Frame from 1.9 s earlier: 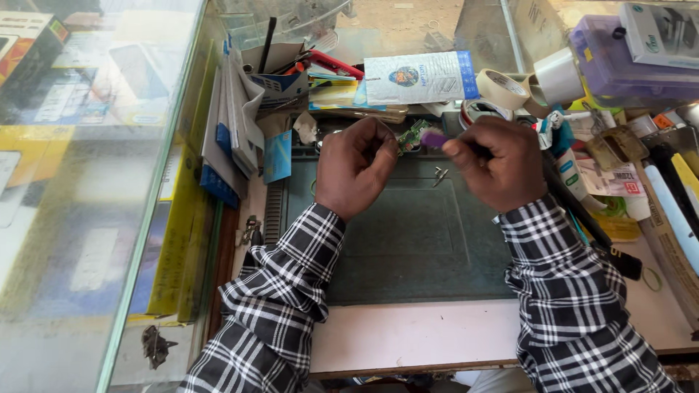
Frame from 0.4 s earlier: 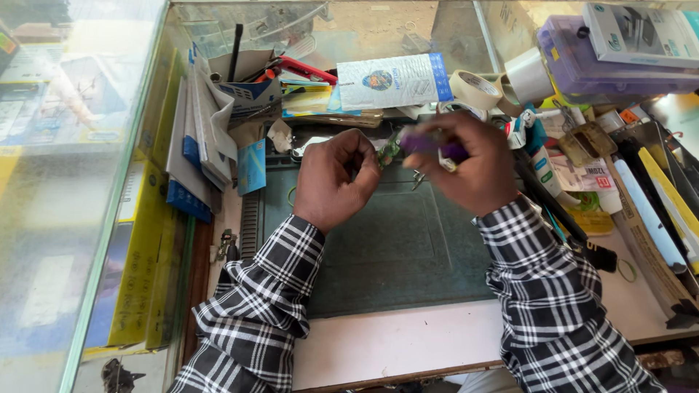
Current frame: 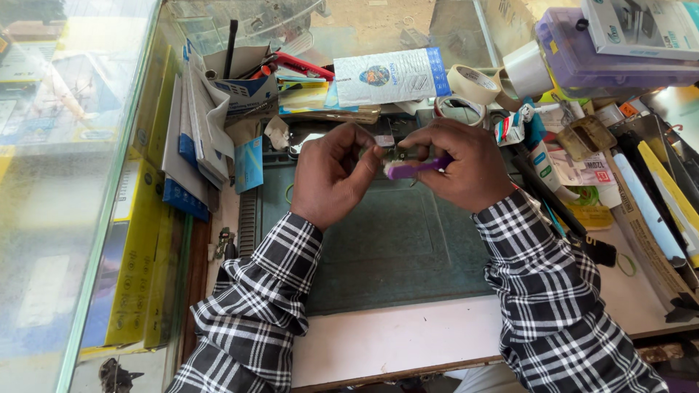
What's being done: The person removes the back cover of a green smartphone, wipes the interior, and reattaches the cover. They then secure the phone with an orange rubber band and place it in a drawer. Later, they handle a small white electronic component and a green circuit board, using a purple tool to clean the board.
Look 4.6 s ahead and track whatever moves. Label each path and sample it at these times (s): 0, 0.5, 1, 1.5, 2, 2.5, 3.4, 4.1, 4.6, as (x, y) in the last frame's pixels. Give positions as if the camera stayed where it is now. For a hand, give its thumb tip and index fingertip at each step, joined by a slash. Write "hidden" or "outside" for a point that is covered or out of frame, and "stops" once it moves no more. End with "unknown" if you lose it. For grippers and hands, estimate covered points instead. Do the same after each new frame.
small green circuit board: (391, 154) (386, 142) (376, 146) (367, 138) (372, 137) (372, 139) (374, 141) (410, 123) (399, 121)
purple cleaning brush: (415, 168) (420, 161) (419, 124) (394, 139) (411, 120) (399, 128) (407, 118) (442, 127) (428, 132)
left hand: (378, 150)/(370, 154) (384, 151)/(377, 145) (381, 152)/(370, 150) (374, 148)/(363, 148) (375, 145)/(362, 149) (375, 146)/(361, 149) (382, 147)/(375, 140) (404, 184)/(387, 141) outside
right hand: (411, 168)/(404, 143) (404, 158)/(415, 150) (423, 130)/(430, 146) (409, 140)/(426, 152) (416, 127)/(433, 145) (412, 133)/(435, 146) (424, 127)/(439, 136) (416, 120)/(420, 117) (413, 127)/(423, 127)

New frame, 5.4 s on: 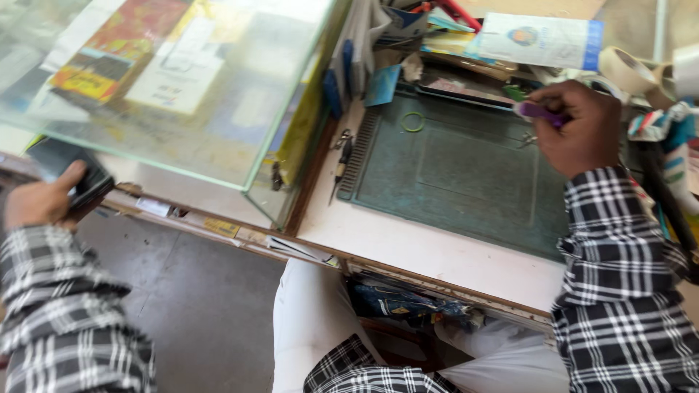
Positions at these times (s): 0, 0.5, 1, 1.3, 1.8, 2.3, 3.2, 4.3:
purple cleaning brush: (540, 111) (527, 114) (527, 113) (525, 114) (525, 115) (539, 109) stops
black smartphone: (71, 171) (62, 260) (72, 272) (95, 265) (129, 264) (141, 260) (135, 261) (152, 262)
left hand: (89, 135)/(91, 177) (55, 246)/(58, 215) (43, 281)/(92, 243) (66, 285)/(118, 238) (60, 281)/(143, 230) (70, 282)/(170, 227) (117, 282)/(169, 227) (130, 280)/(183, 227)
right hand: (532, 106)/(536, 101) (519, 111)/(526, 105) (517, 109)/(525, 105) (514, 111)/(523, 108) (515, 110)/(524, 106) (529, 106)/(538, 108) (531, 105)/(539, 102) (530, 105)/(541, 102)

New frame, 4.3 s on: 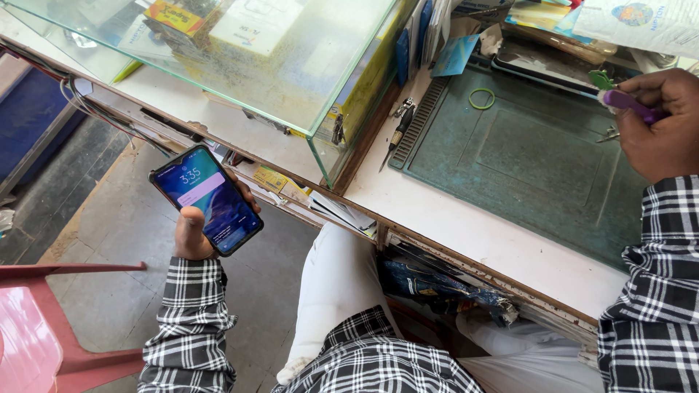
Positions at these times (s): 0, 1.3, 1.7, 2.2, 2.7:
small green circuit board: (601, 80) (597, 81) (590, 86) (583, 89) (577, 86)
purple cleaning brush: (628, 103) (623, 106) (610, 108) (599, 111) (594, 112)
black smartphone: (206, 200) (147, 116) (156, 90) (179, 96) (179, 96)
left hand: (183, 214)/(232, 176) (117, 74)/(144, 75) (125, 46)/(141, 52) (154, 113)/(155, 83) (552, 144)/(528, 148)
right hand: (614, 99)/(628, 96) (610, 98)/(621, 98) (602, 104)/(612, 100) (595, 103)/(601, 94) (584, 102)/(601, 95)

